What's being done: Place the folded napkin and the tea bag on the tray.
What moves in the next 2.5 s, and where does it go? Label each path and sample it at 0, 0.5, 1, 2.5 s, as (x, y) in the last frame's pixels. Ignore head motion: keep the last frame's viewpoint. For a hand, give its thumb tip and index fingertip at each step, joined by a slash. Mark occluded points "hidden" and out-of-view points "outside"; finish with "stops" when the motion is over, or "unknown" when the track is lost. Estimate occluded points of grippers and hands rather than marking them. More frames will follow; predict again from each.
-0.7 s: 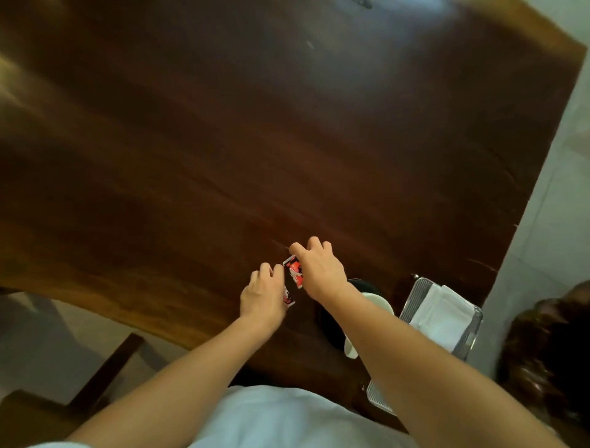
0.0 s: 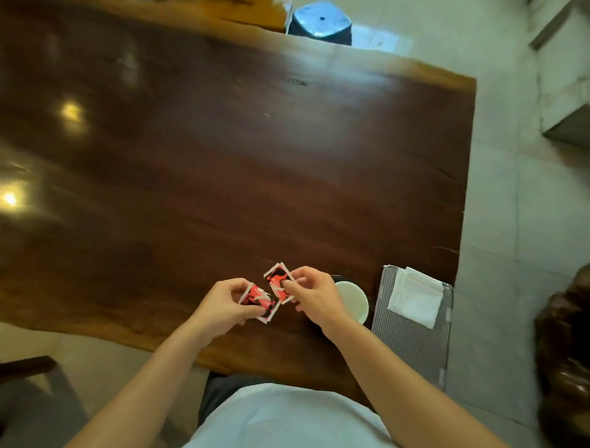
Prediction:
red and black tea bag packet: (259, 302) (309, 339) (339, 341) (393, 342)
red and black tea bag packet: (280, 282) (319, 356) (349, 359) (415, 351)
left hand: (269, 309)/(264, 296) (326, 344)/(313, 331) (348, 360)/(345, 343) (387, 351)/(395, 330)
right hand: (281, 278)/(281, 279) (324, 329)/(312, 337) (352, 352)/(345, 349) (421, 355)/(440, 357)

